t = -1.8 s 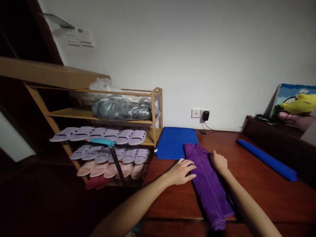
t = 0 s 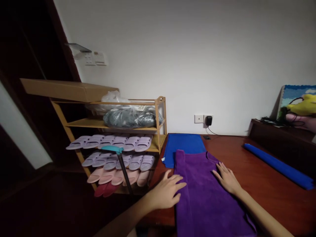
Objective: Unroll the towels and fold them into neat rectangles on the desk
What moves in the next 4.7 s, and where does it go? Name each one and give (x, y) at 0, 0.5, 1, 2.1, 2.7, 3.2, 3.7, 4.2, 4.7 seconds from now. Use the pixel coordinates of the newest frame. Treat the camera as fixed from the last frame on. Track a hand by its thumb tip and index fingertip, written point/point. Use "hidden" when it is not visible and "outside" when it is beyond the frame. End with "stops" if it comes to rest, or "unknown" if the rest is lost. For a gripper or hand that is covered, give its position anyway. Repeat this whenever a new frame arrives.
purple towel: (205, 191) (206, 192) (226, 190) (226, 193) (222, 197) (222, 195) (222, 197) (220, 195) (216, 195)
left hand: (181, 195)/(188, 187) (177, 161)/(177, 153) (172, 160)/(173, 153) (190, 209)/(197, 194) (187, 164)/(190, 156) (205, 162)/(203, 160) (199, 153)/(201, 155) (171, 169)/(174, 162) (160, 166)/(158, 169)
right hand: (212, 172)/(216, 164) (213, 174)/(214, 163) (235, 177)/(236, 166) unknown

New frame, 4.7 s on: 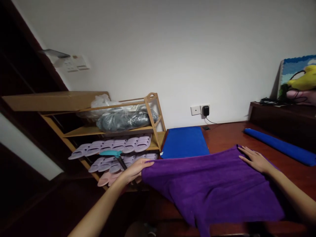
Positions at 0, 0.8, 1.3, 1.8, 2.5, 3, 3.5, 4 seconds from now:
purple towel: (217, 184) (222, 184) (215, 179) (223, 181) (226, 174) (231, 177) (232, 177) (227, 174)
left hand: (157, 164)/(156, 167) (161, 155)/(161, 156) (158, 155)/(158, 155) (159, 153)/(159, 154) (172, 161)/(175, 158) (205, 226)/(196, 207) (197, 217)/(202, 217) (194, 195)/(191, 194)
right hand: (240, 158)/(238, 147) (262, 153)/(263, 153) unknown

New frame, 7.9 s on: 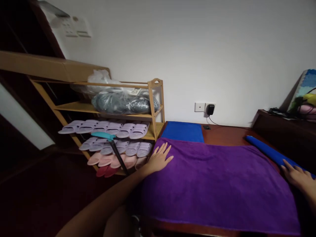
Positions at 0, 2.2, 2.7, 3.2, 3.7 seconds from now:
purple towel: (220, 183) (212, 181) (206, 181) (205, 181) (204, 179)
left hand: (172, 159)/(171, 148) (159, 154)/(162, 147) (163, 144)/(164, 142) (162, 141)/(161, 139) (163, 134)/(164, 134)
right hand: (281, 169)/(283, 159) (279, 177)/(275, 164) (256, 150)/(261, 150) (258, 151)/(262, 152) (263, 145)/(266, 147)

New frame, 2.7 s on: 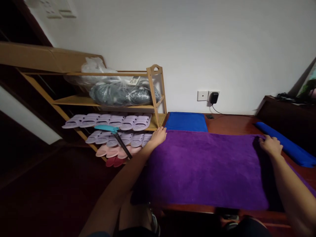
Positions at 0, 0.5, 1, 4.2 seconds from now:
purple towel: (210, 167) (209, 166) (208, 165) (222, 162)
left hand: (166, 133)/(167, 132) (165, 130)/(164, 128) (165, 123)/(166, 123) (214, 131)/(212, 127)
right hand: (259, 137)/(264, 136) (261, 138)/(265, 138) (267, 132)/(269, 133) (228, 212)/(228, 199)

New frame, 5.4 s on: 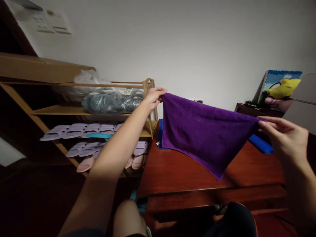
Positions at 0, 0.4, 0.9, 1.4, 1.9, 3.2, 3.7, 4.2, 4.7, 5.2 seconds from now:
purple towel: (205, 132) (200, 124) (199, 122) (197, 119) (194, 123) (192, 124) (194, 126) (196, 177) (190, 168) (190, 168)
left hand: (170, 91)/(165, 91) (157, 91)/(156, 86) (152, 89)/(152, 87) (152, 85)/(152, 85) (153, 89)/(152, 85) (148, 94)/(145, 91) (135, 78)/(122, 73) (133, 127)/(126, 120) (156, 134)/(153, 132) (161, 134)/(160, 134)
right hand: (258, 124)/(261, 116) (262, 96)/(264, 91) (257, 93)/(259, 89) (249, 91)/(251, 87) (244, 96)/(246, 93) (246, 98)/(251, 96) (271, 97)/(275, 87) (269, 131)/(267, 125) (221, 134)/(222, 134) (211, 133)/(213, 135)

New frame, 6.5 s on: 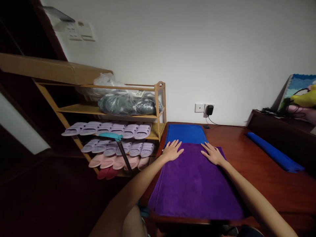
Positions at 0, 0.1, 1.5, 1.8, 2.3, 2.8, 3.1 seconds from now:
purple towel: (195, 179) (195, 179) (204, 187) (204, 173) (203, 153) (195, 144) (198, 141)
folded blue towel: (186, 135) (186, 135) (186, 146) (184, 137) (187, 160) (191, 190) (191, 190)
left hand: (183, 150)/(181, 142) (183, 151)/(181, 144) (158, 160)/(153, 157) (148, 141)/(141, 138) (143, 113)/(137, 111) (147, 108)/(142, 107) (143, 105)/(136, 104)

